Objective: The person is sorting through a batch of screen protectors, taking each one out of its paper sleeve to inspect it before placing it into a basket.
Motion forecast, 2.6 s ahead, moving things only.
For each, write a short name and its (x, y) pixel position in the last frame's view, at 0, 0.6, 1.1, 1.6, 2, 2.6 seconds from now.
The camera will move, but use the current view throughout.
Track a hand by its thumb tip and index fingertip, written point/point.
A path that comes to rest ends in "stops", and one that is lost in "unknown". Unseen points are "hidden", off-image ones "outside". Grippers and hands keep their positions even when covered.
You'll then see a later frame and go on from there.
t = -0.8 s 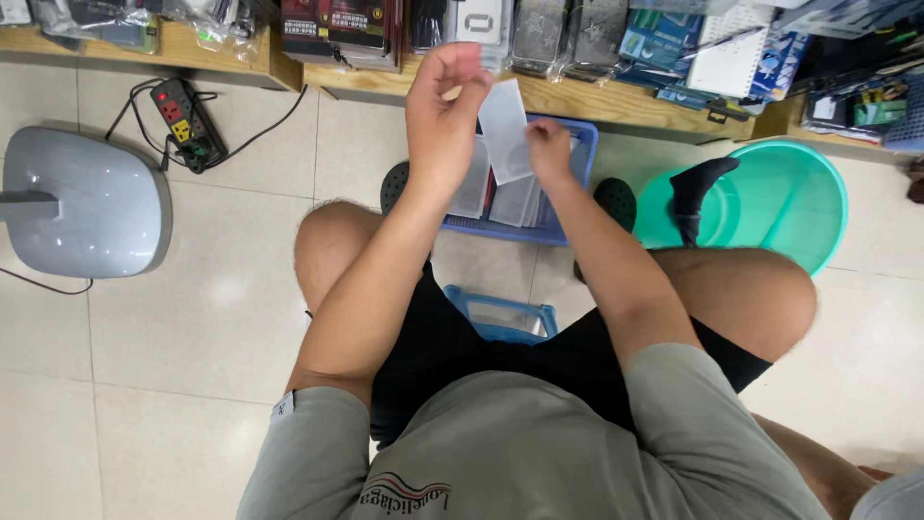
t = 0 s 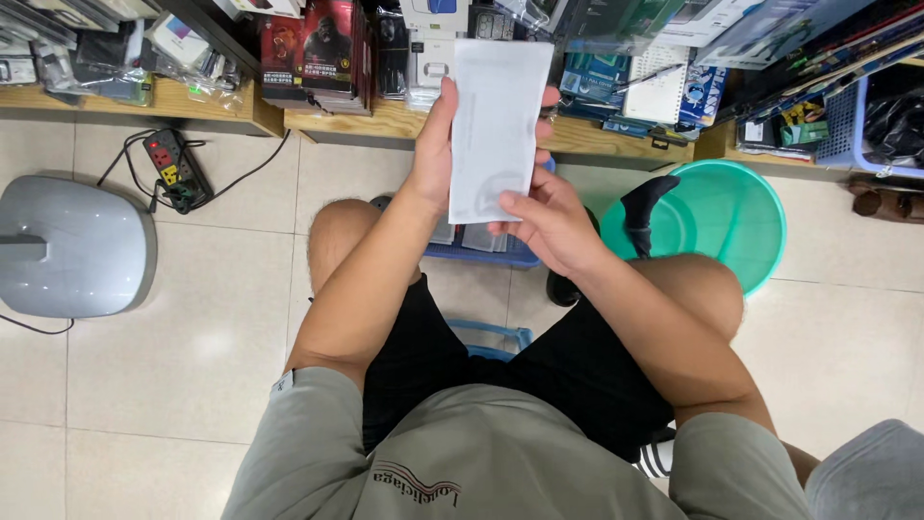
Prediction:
white paper sleeve: (498, 130) (498, 136) (530, 215) (538, 238) (525, 236) (517, 244)
black-edged screen protector: hidden (503, 30) (573, 126) (605, 132) (580, 136) (573, 155)
left hand: (444, 81)/(542, 84) (444, 103)/(544, 107) (492, 158)/(580, 182) (505, 180)/(594, 214) (495, 170)/(587, 198) (495, 177)/(576, 199)
right hand: (504, 196)/(495, 175) (503, 199)/(497, 179) (630, 161)/(573, 72) (681, 145)/(611, 63) (641, 154)/(573, 87) (637, 167)/(573, 87)

